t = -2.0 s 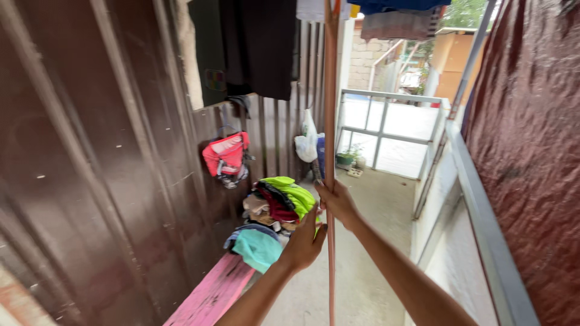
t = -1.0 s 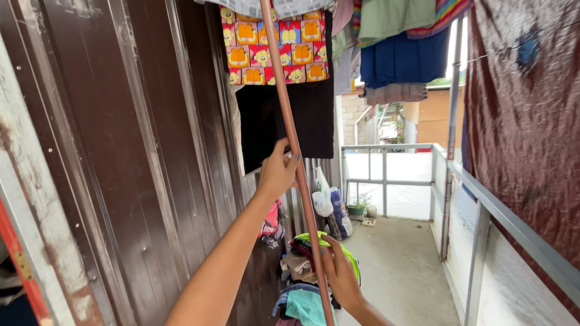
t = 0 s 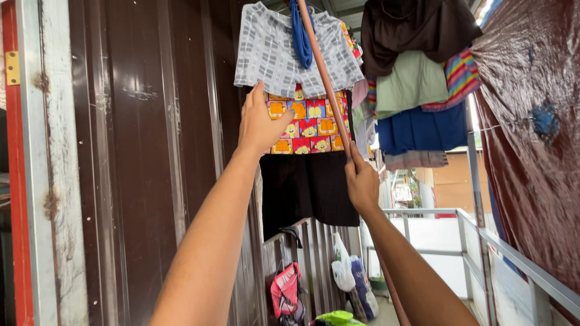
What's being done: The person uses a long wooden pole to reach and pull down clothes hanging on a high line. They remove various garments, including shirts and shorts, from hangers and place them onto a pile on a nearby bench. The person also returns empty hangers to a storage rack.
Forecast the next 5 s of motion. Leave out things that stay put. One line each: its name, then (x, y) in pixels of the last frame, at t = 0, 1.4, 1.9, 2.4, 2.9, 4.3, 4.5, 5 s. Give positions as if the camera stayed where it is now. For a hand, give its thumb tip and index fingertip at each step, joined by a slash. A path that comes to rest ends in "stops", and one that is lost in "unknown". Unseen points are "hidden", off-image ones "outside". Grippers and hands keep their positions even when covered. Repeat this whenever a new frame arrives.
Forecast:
long wooden pole: (349, 154) (331, 140) (338, 135) (346, 120) (352, 127) (349, 88) (353, 97) (362, 167)
bunch of grey checked and cartoon-print shorts: (295, 81) (292, 72) (308, 81) (320, 81) (332, 88) (330, 84) (333, 80) (352, 156)
bunch of wire hangers with blue garment: (302, 23) (304, 24) (311, 32) (317, 36) (321, 48) (331, 44) (332, 48) (352, 109)
left hand: (290, 114)/(259, 82) (291, 107)/(266, 77) (289, 112)/(266, 81) (290, 116)/(267, 83) (297, 108)/(273, 78) (308, 105)/(289, 77) (307, 105)/(290, 79) (321, 106)/(308, 88)
right hand: (351, 159)/(354, 140) (333, 145)/(334, 132) (341, 141)/(343, 132) (349, 125)/(352, 117) (354, 136)/(357, 127) (352, 95)/(352, 88) (354, 99)/(360, 93) (351, 120)/(354, 128)

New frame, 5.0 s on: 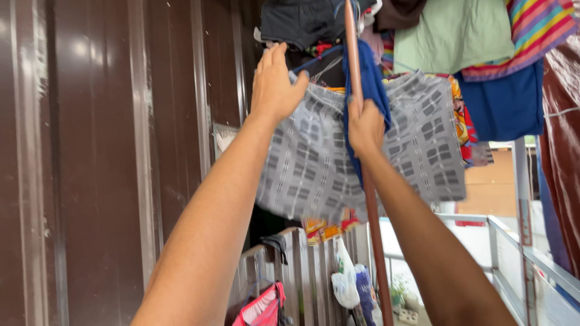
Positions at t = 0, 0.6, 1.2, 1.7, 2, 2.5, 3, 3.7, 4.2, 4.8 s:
long wooden pole: (367, 172) (358, 233) (456, 275) outside outside hidden hidden outside outside hidden
bunch of grey checked and cartoon-print shorts: (353, 154) (324, 283) (344, 324) outside outside outside outside outside outside outside
bunch of wire hangers with blue garment: (353, 77) (335, 183) (378, 201) (520, 319) outside outside outside outside outside outside
left hand: (303, 72)/(281, 41) (322, 96)/(316, 104) (364, 115)/(372, 123) (514, 196)/(514, 216) outside outside outside outside outside outside
right hand: (353, 96)/(359, 111) (354, 230)/(352, 243) (455, 285)/(449, 277) outside outside unknown

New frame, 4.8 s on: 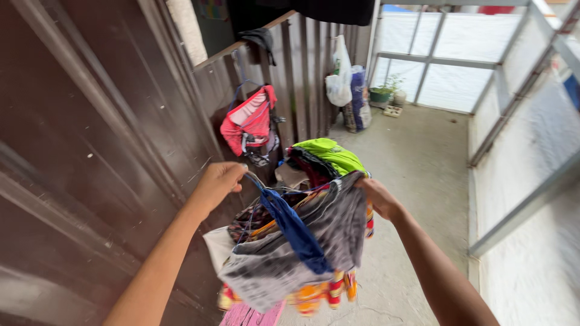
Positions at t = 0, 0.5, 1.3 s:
bunch of grey checked and cartoon-print shorts: (299, 245) (309, 212) (366, 199)
bunch of wire hangers with blue garment: (279, 208) (241, 184) (270, 181)
left hand: (246, 166)/(245, 182) (174, 151)/(175, 174) (253, 131)/(249, 150)
right hand: (358, 183)/(351, 185) (354, 158)/(351, 163) (369, 140)/(370, 151)

